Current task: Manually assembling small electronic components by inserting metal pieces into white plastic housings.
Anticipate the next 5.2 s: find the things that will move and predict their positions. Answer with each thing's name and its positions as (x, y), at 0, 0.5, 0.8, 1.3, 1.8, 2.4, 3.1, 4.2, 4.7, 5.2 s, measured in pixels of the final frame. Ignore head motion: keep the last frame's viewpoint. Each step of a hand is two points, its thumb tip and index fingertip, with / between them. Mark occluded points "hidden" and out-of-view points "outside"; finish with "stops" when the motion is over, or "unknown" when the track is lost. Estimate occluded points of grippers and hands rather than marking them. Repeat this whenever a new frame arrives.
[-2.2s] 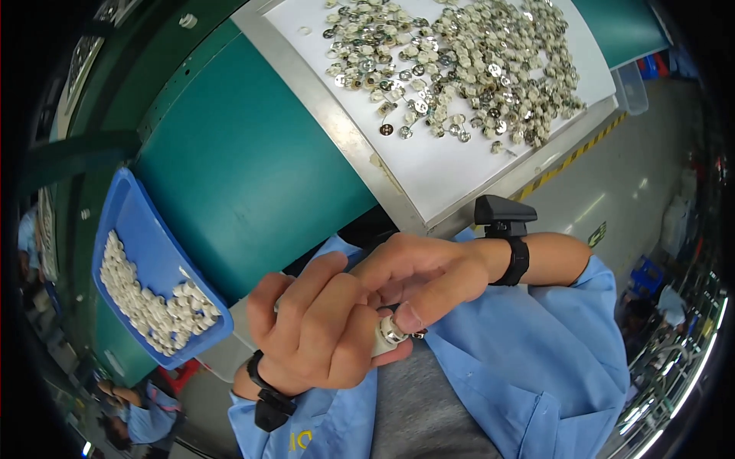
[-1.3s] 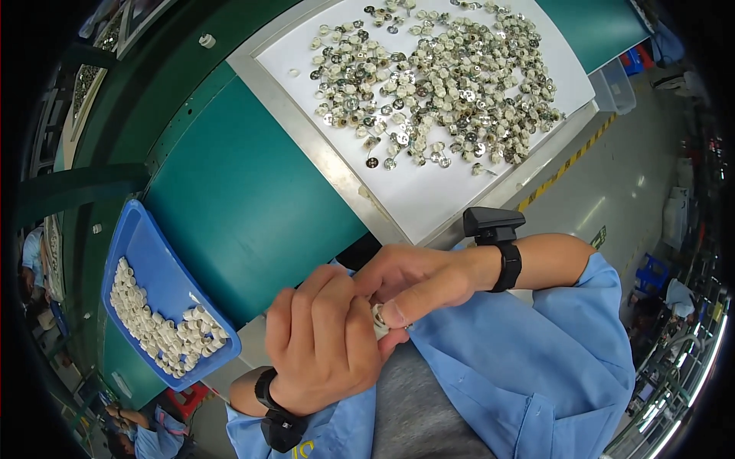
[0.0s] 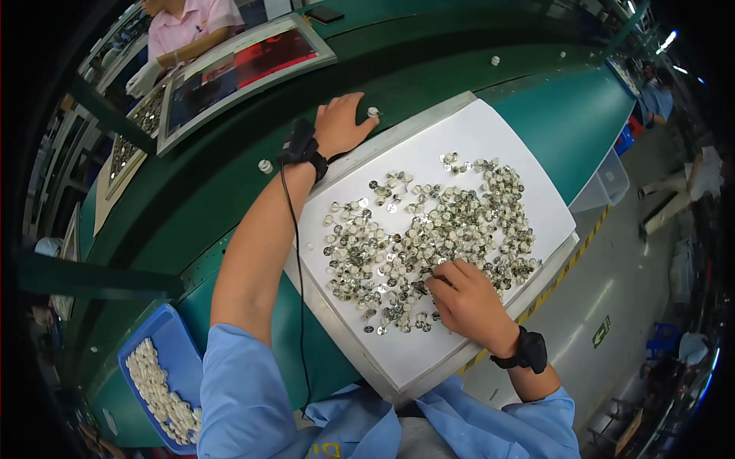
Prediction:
white plastic housing: hidden hidden hidden (157, 405) (269, 424) (283, 431) (294, 432) (290, 420) (276, 428) (283, 431)
small metal insert: hidden hidden hidden (274, 399) (291, 419) (302, 429) (318, 427) (308, 418) (287, 426) (290, 431)
left hand: (368, 115)/(363, 101) (152, 374)/(149, 362) (163, 433)/(157, 431) (162, 408)/(157, 403) (289, 423)/(281, 417) (307, 429)/(301, 423) (322, 434)/(310, 427) (302, 424)/(283, 404) (264, 430)/(269, 412) (269, 432)/(280, 418)
right hand: (443, 294)/(434, 286) (403, 361)/(395, 357) (335, 405)/(329, 399) (281, 403)/(269, 395) (299, 423)/(296, 412) (313, 427)/(301, 427) (323, 429)/(314, 430) (316, 422)/(305, 414) (294, 428)/(281, 422) (297, 433)/(286, 427)

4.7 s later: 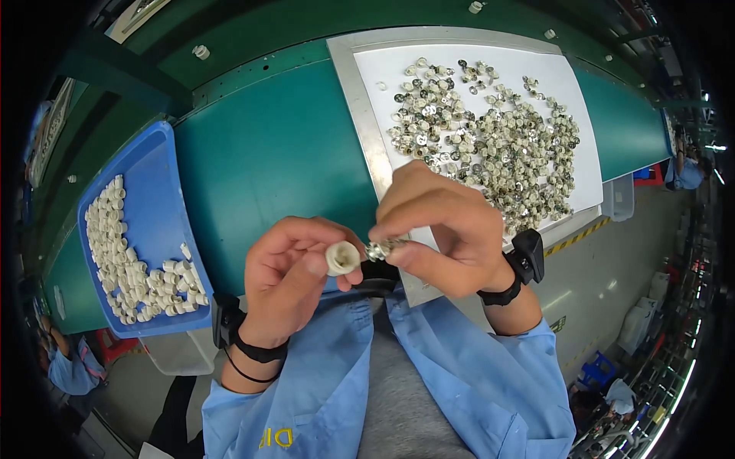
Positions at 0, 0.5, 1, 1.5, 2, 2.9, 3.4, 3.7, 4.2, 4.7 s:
white plastic housing: (342, 258) (356, 266) (362, 259) (364, 292) (367, 302) (363, 313) (360, 280) (322, 332) (313, 369) (320, 381)
small metal insert: (380, 249) (371, 265) (374, 249) (363, 273) (357, 289) (354, 300) (378, 269) hidden hidden hidden
left hand: (315, 263)/(335, 223) (329, 264)/(353, 239) (347, 265)/(360, 228) (381, 315)/(363, 251) (395, 321)/(352, 270) (398, 323)/(351, 280) (375, 299)/(363, 256) (324, 347)/(318, 316) (312, 391)/(293, 365) (317, 410)/(305, 387)
right hand: (389, 256)/(378, 235) (383, 271)/(372, 254) (387, 256)/(375, 234) (393, 270)/(400, 249) (371, 286)/(369, 278) (372, 303)/(369, 277) (387, 280)/(369, 238) (350, 334)/(331, 311) (337, 365)/(322, 352) (341, 372)/(329, 358)

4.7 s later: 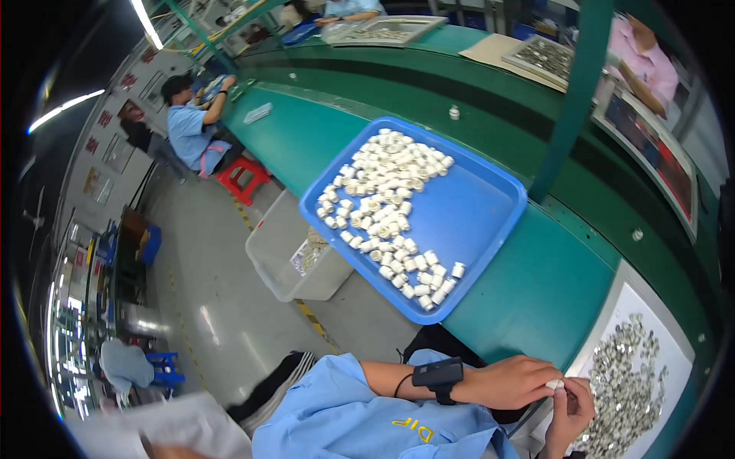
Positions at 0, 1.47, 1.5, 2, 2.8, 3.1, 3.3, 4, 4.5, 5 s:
white plastic housing: (555, 384) (597, 357) (596, 358) (603, 360) (631, 379) (625, 371) (603, 365) (605, 359) (606, 361) (596, 372)
small metal insert: hidden (605, 357) (605, 357) (616, 367) (632, 381) (625, 372) (621, 366) (608, 361) (608, 358) (611, 369)
left hand: (547, 395)/(559, 379) (596, 366)/(605, 353) (596, 366)/(604, 353) (593, 366)/(599, 359) (624, 379)/(624, 374) (615, 374)/(618, 368) (603, 368)/(608, 359) (601, 369)/(609, 355) (603, 367)/(608, 356) (594, 379)/(602, 367)
right hand: (557, 390)/(563, 378) (604, 364)/(611, 356) (603, 364)/(610, 356) (612, 369)/(615, 363) (638, 389)/(642, 386) (633, 380)/(637, 375) (620, 370)/(625, 365) (603, 366)/(616, 356) (603, 362)/(616, 353) (610, 374)/(615, 365)

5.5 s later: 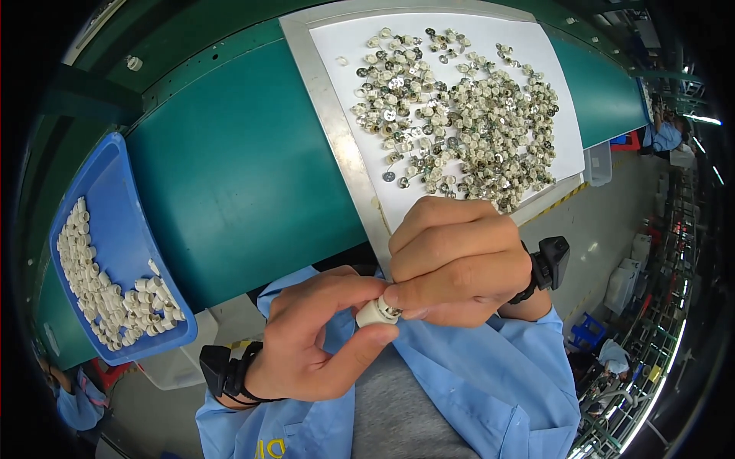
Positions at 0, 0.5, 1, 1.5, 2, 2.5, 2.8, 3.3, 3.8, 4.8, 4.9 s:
white plastic housing: (373, 314) (366, 312) (365, 295) (362, 289) (361, 297) (354, 257) (348, 177) outside (517, 1) stops
small metal insert: (389, 308) (381, 306) (376, 284) (381, 278) (383, 291) (380, 250) hidden hidden hidden hidden hidden
left hand: (393, 329)/(384, 289) (385, 331)/(374, 286) (377, 314)/(371, 264) (375, 309)/(377, 259) (378, 322)/(409, 279) (383, 282)/(389, 240) (389, 197)/(383, 149) (293, 201)/(284, 147) (123, 339)/(109, 309) (92, 390)/(84, 390) (115, 422)/(107, 422)
right hand: (398, 309)/(396, 294) (393, 320)/(380, 300) (367, 297)/(384, 267) (375, 287)/(386, 262) (408, 321)/(397, 283) (421, 285)/(408, 250) (418, 182)/(411, 149) outside (474, 94)/(478, 65) (483, 281)/(479, 261) (476, 310)/(475, 290)

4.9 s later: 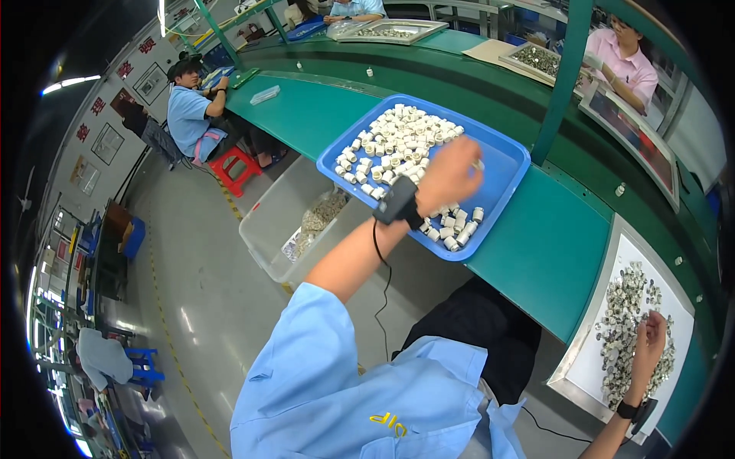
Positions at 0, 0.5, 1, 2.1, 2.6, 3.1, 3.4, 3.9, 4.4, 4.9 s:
white plastic housing: (478, 166) (552, 279) (554, 265) (554, 265) (554, 265) (554, 265) (554, 265) (554, 265) (554, 265) (562, 296)
small metal insert: hidden (619, 344) (620, 313) (600, 323) (590, 329) (596, 310) (599, 301) (597, 300) (611, 280) (600, 285)
left hand: (477, 170)/(478, 161) (555, 280)/(565, 266) (609, 321)/(618, 302) (594, 326)/(602, 316) (583, 334)/(593, 313) (589, 315)/(597, 293) (592, 306)/(598, 283) (590, 304)/(597, 290) (568, 258)/(570, 243) (586, 281)/(590, 270)
right hand: (643, 326)/(647, 317) (617, 349)/(624, 337) (617, 319)/(623, 315) (603, 327)/(606, 322) (592, 335)/(595, 328) (596, 315)/(600, 303) (600, 307)/(603, 294) (600, 305)/(603, 293) (610, 286)/(612, 278) (601, 288)/(603, 280)

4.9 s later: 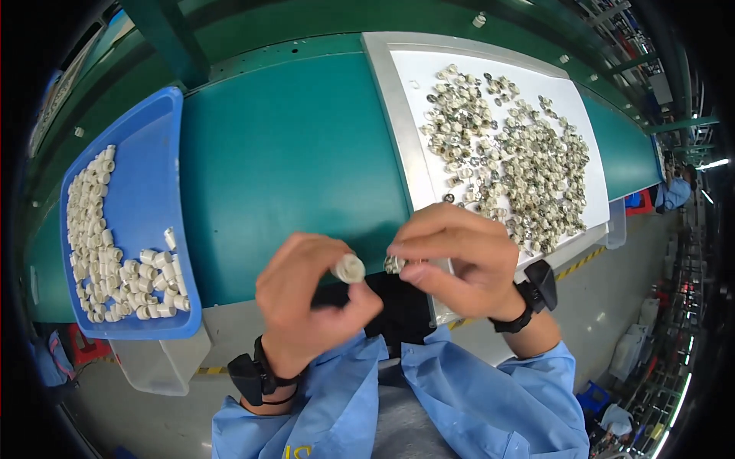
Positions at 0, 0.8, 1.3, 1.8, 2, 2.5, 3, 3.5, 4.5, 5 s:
white plastic housing: (349, 269) (419, 317) (424, 317) (421, 316) (421, 308) (417, 310) (429, 332) (431, 341) (403, 330) (450, 139)
small metal insert: (394, 264) (453, 308) (454, 304) (448, 298) (447, 289) (454, 276) (479, 291) (475, 298) (447, 306) hidden
left hand: (355, 264)/(343, 241) (439, 305)/(440, 284) (443, 306)/(443, 280) (436, 298)/(436, 278) (441, 297)/(434, 276) (456, 290)/(450, 271) (476, 314)/(472, 284) (466, 304)/(469, 291) (449, 308)/(437, 278) (413, 264)/(406, 212)
right hand: (403, 266)/(393, 250) (449, 311)/(454, 294) (452, 304)/(455, 290) (450, 295)/(450, 286) (445, 307)/(447, 279) (444, 305)/(466, 260) (478, 306)/(493, 275) (478, 300)/(486, 282) (487, 315)/(463, 281) (482, 131)/(475, 114)

